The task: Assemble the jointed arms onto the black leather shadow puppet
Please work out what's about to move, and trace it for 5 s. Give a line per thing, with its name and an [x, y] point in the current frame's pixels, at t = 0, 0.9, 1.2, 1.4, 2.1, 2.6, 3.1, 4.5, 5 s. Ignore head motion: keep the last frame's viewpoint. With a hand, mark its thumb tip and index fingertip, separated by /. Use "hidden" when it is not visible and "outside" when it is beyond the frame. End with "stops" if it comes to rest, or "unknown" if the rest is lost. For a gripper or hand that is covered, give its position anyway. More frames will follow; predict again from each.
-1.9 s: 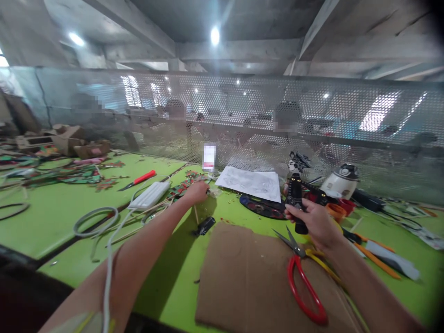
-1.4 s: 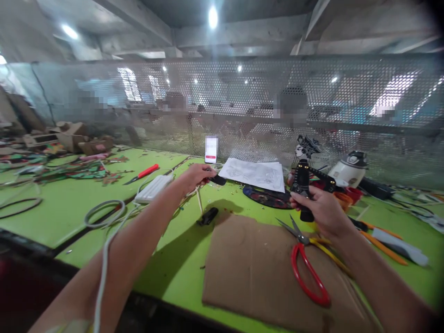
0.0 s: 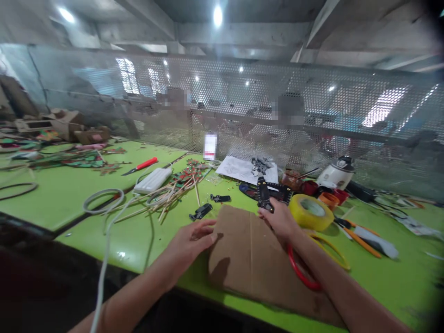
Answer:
black leather shadow puppet: [264, 192] [281, 209] [272, 201] [274, 188] [292, 191] [292, 191] [289, 192] [298, 188] [305, 185]
white printed paper sheet: [246, 169] [246, 169] [246, 169] [246, 169] [246, 169] [246, 169] [246, 169] [252, 160] [254, 157]
bunch of bamboo sticks: [173, 196] [173, 196] [173, 196] [173, 196] [179, 185] [174, 185] [168, 188] [178, 182] [178, 182]
right hand: [261, 208]/[265, 210] [277, 226]/[280, 232] [268, 216]/[271, 222] [265, 203]/[268, 206] [282, 205]/[284, 208] [282, 206]/[285, 210] [280, 207]/[283, 212] [287, 202]/[288, 208] [294, 200]/[295, 205]

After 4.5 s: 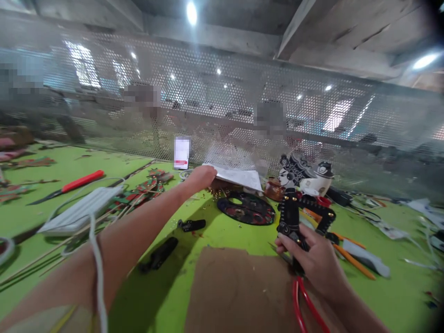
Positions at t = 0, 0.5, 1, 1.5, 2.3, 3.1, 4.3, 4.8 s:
black leather shadow puppet: [291, 213] [298, 209] [347, 199] [253, 225] [219, 212] [176, 180] [140, 169] [134, 168]
yellow tape roll: [308, 237] [308, 237] [308, 237] [308, 237] [308, 237] [338, 218] [305, 235] [308, 242]
white printed paper sheet: [233, 172] [235, 170] [228, 185] stops
left hand: [213, 177]/[212, 180] [214, 174]/[212, 179] [218, 194]/[221, 191] [249, 252]/[243, 242] [221, 235]/[213, 234] [188, 200]/[180, 199] [159, 183]/[149, 185] [154, 182]/[146, 186]
right hand: [279, 235]/[280, 240] [288, 231]/[288, 235] [319, 217]/[320, 219] [243, 253]/[251, 253] [274, 233]/[267, 235] [341, 223]/[337, 216] [307, 241]/[305, 233] [210, 228]/[212, 224]

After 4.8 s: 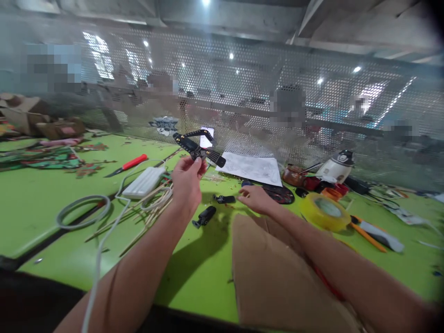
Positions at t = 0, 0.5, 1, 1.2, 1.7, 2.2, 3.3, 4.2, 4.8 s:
black leather shadow puppet: [189, 146] [187, 148] [190, 148] [194, 150] [203, 144] [208, 151] [208, 161] [244, 172] [251, 183]
black puppet limb piece: [205, 216] [205, 216] [205, 216] [205, 216] [201, 220] [225, 212] [211, 212] stops
black puppet limb piece: [225, 199] [225, 201] [231, 205] [228, 207] hidden hidden [227, 209] stops
left hand: [204, 157]/[197, 160] [200, 157]/[194, 160] [201, 158]/[196, 160] [202, 158]/[198, 160] [210, 161]/[206, 161] [211, 162]/[207, 163] [210, 162]/[205, 162] [234, 183]/[232, 165] [239, 186]/[241, 188]
right hand: [239, 199]/[239, 197] [234, 201]/[234, 202] [240, 205]/[236, 203] [237, 201]/[232, 200] [206, 214]/[209, 211] [228, 204]/[229, 199] [226, 188]/[227, 190] [243, 176]/[246, 181] [251, 188]/[248, 191]

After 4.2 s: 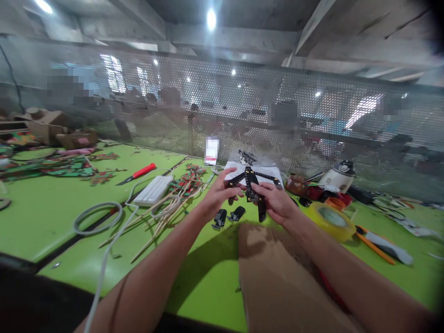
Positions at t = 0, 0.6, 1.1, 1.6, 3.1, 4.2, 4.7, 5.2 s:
black leather shadow puppet: [250, 181] [257, 191] [268, 210] [265, 210] [269, 210] [218, 182] [213, 194] [210, 190]
brown cardboard sheet: [288, 285] [288, 285] [288, 285] [288, 285] [288, 285] [288, 285] [288, 285] [307, 288]
left hand: [242, 191]/[239, 174] [246, 194]/[248, 197] [270, 226]/[263, 221] [268, 219]/[256, 216] [276, 233]/[265, 221] [216, 189]/[215, 179] [212, 200]/[214, 190] [209, 195]/[204, 186]
right hand: [250, 185]/[252, 190] [257, 196]/[254, 199] [267, 216]/[261, 219] [263, 226]/[261, 224] [269, 225]/[266, 224] [242, 206]/[238, 204] [331, 296]/[319, 279] outside/[297, 311]

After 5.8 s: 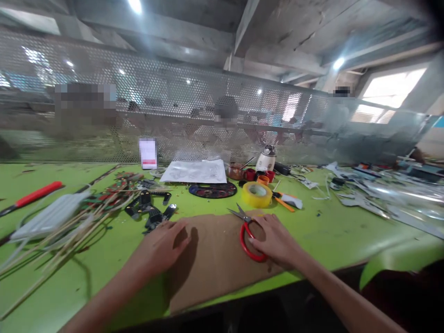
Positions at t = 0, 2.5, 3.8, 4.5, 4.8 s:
brown cardboard sheet: [222, 257] [241, 240] [231, 251] stops
red and yellow scissors: [250, 228] [255, 228] [249, 231] [241, 230] [240, 231]
right hand: [252, 238]/[251, 221] [256, 235]/[255, 222] [247, 237]/[248, 227] [245, 236]/[245, 231] [245, 237]/[245, 233]

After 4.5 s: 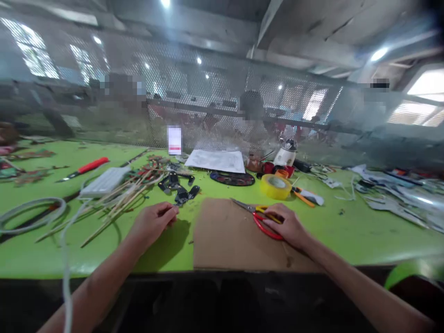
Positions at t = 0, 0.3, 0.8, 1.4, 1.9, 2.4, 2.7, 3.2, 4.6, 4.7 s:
white printed paper sheet: [216, 161] [216, 161] [216, 161] [212, 157] [214, 147] [213, 159] [215, 161] [215, 161] [211, 144] [211, 142]
left hand: [182, 210]/[178, 218] [190, 195]/[186, 205] [221, 206]/[219, 215] [220, 213]/[220, 219] [223, 213]/[221, 220] [229, 214]/[224, 217] [229, 221]/[221, 225] [229, 220]/[222, 223] [226, 210]/[219, 219] [225, 210]/[219, 219]
right hand: [265, 220]/[265, 216] [265, 221]/[264, 218] [246, 180]/[246, 181] [228, 166]/[229, 168] [232, 152]/[234, 155] [216, 169]/[212, 166] [210, 169]/[206, 166] [207, 168]/[205, 168] [219, 151]/[219, 153] [220, 148]/[220, 150]

